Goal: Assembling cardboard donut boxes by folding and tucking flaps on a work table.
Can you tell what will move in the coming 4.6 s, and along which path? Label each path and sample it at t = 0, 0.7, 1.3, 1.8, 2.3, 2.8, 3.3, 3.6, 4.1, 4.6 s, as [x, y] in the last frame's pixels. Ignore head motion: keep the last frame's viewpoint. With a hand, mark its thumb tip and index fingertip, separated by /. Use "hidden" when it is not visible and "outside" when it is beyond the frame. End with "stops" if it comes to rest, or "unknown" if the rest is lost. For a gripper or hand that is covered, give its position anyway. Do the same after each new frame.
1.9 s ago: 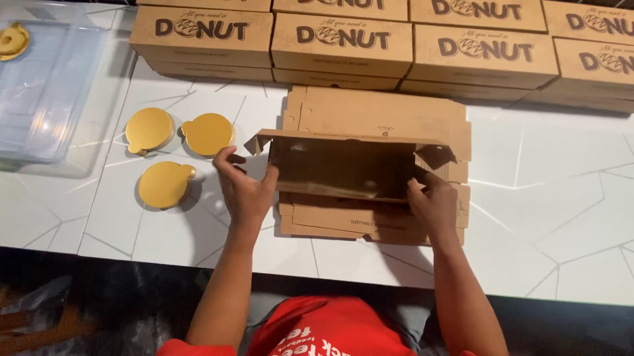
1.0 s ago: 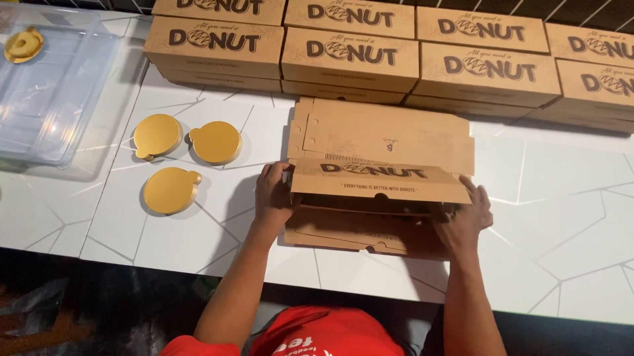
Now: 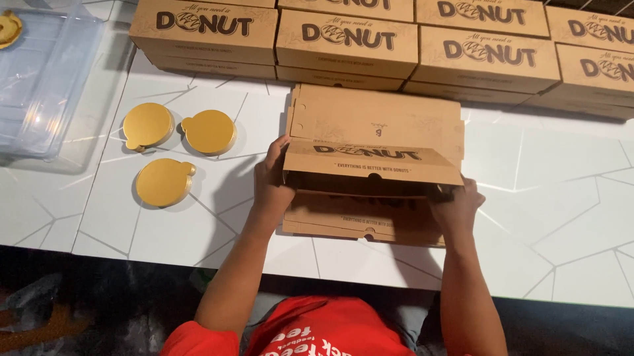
brown cardboard donut box: [371, 169] [370, 171] [359, 180] [358, 169] [356, 169] [364, 170] [377, 154] [377, 166] [377, 169] [367, 172]
left hand: [300, 169]/[289, 138] [301, 176]/[294, 134] [316, 209]/[321, 164] [323, 194]/[341, 154] [318, 197]/[336, 159] [302, 203]/[335, 160] [328, 160]/[340, 117] [327, 158]/[337, 149] [328, 149]/[357, 131] [418, 155]/[449, 139]
right hand: [428, 183]/[434, 184] [439, 186]/[444, 177] [408, 216]/[410, 175] [381, 197]/[377, 164] [368, 199]/[366, 161] [425, 206]/[419, 162] [452, 144]/[449, 129] [434, 181]/[455, 144] [459, 179]/[460, 164] [463, 170]/[446, 168]

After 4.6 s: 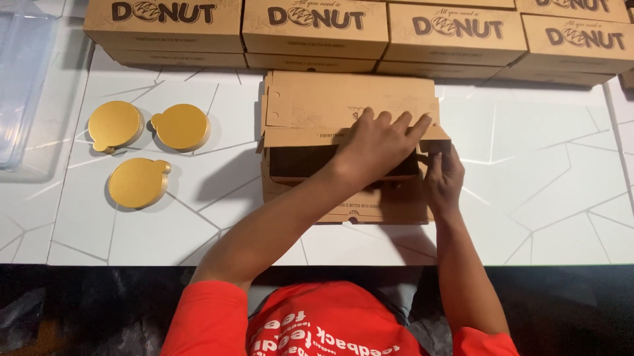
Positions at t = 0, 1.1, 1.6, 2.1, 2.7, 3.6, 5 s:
brown cardboard donut box: [347, 156] [347, 157] [346, 158] [347, 157] [346, 155] [344, 154] [335, 148]
left hand: [396, 134]/[424, 116] [437, 148]/[424, 164] [429, 156]/[419, 172] [430, 156]/[416, 178] [428, 160]/[422, 167] [420, 163]/[418, 173] [407, 167]/[396, 177]
right hand: [440, 146]/[424, 146] [435, 150]/[437, 147] [436, 151]/[436, 150] [435, 149]/[436, 145] [433, 148]/[434, 146] [430, 156]/[430, 152] [425, 154]/[429, 148]

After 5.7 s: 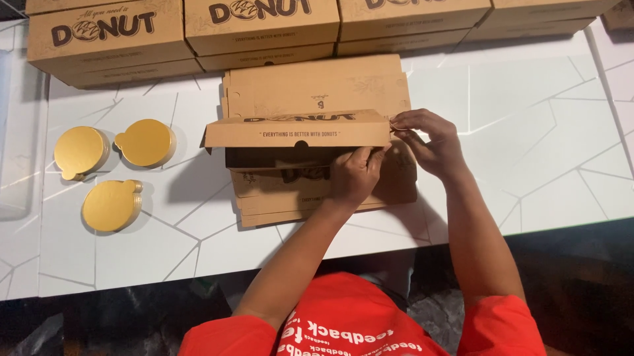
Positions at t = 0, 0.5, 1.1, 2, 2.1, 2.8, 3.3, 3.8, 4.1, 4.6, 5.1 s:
left hand: [386, 147]/[377, 154] [384, 147]/[378, 152] [383, 148]/[380, 150] [371, 150]/[379, 146] [373, 151]/[379, 146] [379, 147]/[376, 152] [363, 154]/[368, 158] [367, 157]/[372, 152] [367, 156]/[370, 147] [364, 155]/[368, 152] [362, 154]/[367, 150]
right hand: [396, 130]/[393, 127] [396, 135]/[391, 128] [394, 141]/[393, 130] [391, 143]/[393, 135] [391, 143]/[394, 136] [387, 149]/[393, 129] [384, 142]/[374, 119] [387, 143]/[374, 119] [380, 144]/[368, 119] [384, 139]/[367, 116] [390, 138]/[388, 101]

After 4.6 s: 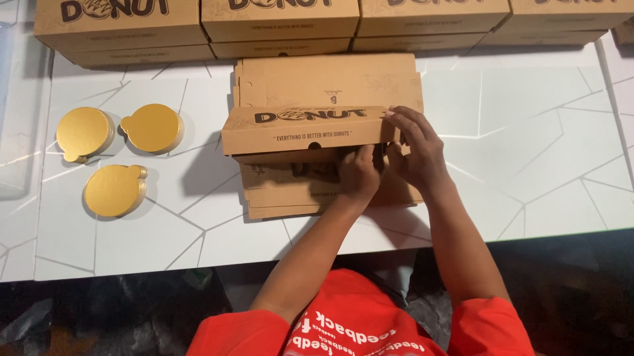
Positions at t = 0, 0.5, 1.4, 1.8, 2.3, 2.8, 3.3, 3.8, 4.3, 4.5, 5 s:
brown cardboard donut box: [312, 134] [313, 131] [318, 131] [324, 127] [331, 128] [333, 128] [328, 122] stops
left hand: [373, 152]/[377, 150] [373, 152]/[378, 148] [378, 152]/[378, 151] [302, 174]/[304, 169] [281, 173]/[240, 141] [295, 216]/[246, 150] [262, 153]/[222, 111] [274, 159]/[262, 108] [268, 135]/[257, 107] [263, 133]/[259, 112] [260, 132]/[252, 103]
right hand: [399, 137]/[385, 112] [404, 136]/[407, 99] [396, 122]/[411, 96] [412, 126]/[419, 95] [411, 121]/[411, 92] [414, 109]/[410, 83] [409, 114]/[409, 85] [405, 116]/[406, 89] [406, 118]/[402, 91] [405, 117]/[402, 89] [405, 117]/[406, 86]

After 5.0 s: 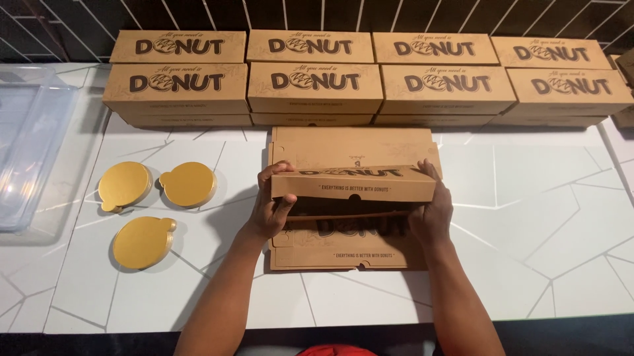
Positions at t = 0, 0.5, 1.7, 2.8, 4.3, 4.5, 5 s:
left hand: [291, 196]/[285, 169] [295, 198]/[288, 168] [274, 200]/[274, 153] [267, 179]/[269, 177] [274, 183]/[272, 182] stops
right hand: [426, 187]/[426, 160] [422, 194]/[458, 174] [302, 214]/[298, 208] [287, 192]/[286, 193] [288, 195]/[288, 187] [289, 191]/[286, 185] [288, 192]/[294, 195]

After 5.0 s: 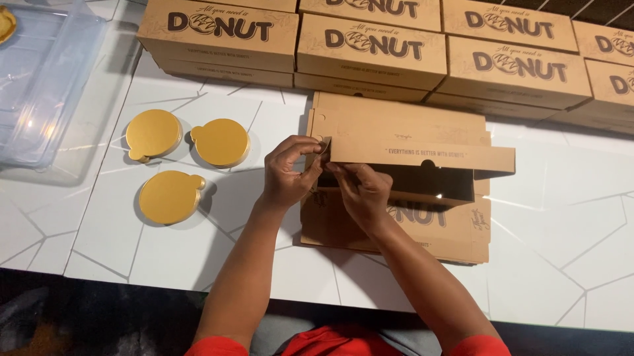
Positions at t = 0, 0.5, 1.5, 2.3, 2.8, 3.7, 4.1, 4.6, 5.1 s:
left hand: [323, 153]/[320, 152] [318, 151]/[319, 151] [326, 159]/[325, 154] [323, 158]/[323, 156] [314, 160]/[317, 153] [306, 163]/[332, 137] [316, 169]/[330, 127] [303, 167]/[339, 134] [320, 189]/[341, 150]
right hand: [333, 164]/[339, 168] [338, 165]/[336, 160] [337, 165]/[341, 166] [351, 162]/[341, 169] [363, 185]/[353, 183] [492, 185]/[481, 153] [478, 187]/[519, 151] [487, 166]/[495, 139] [475, 192]/[480, 154]

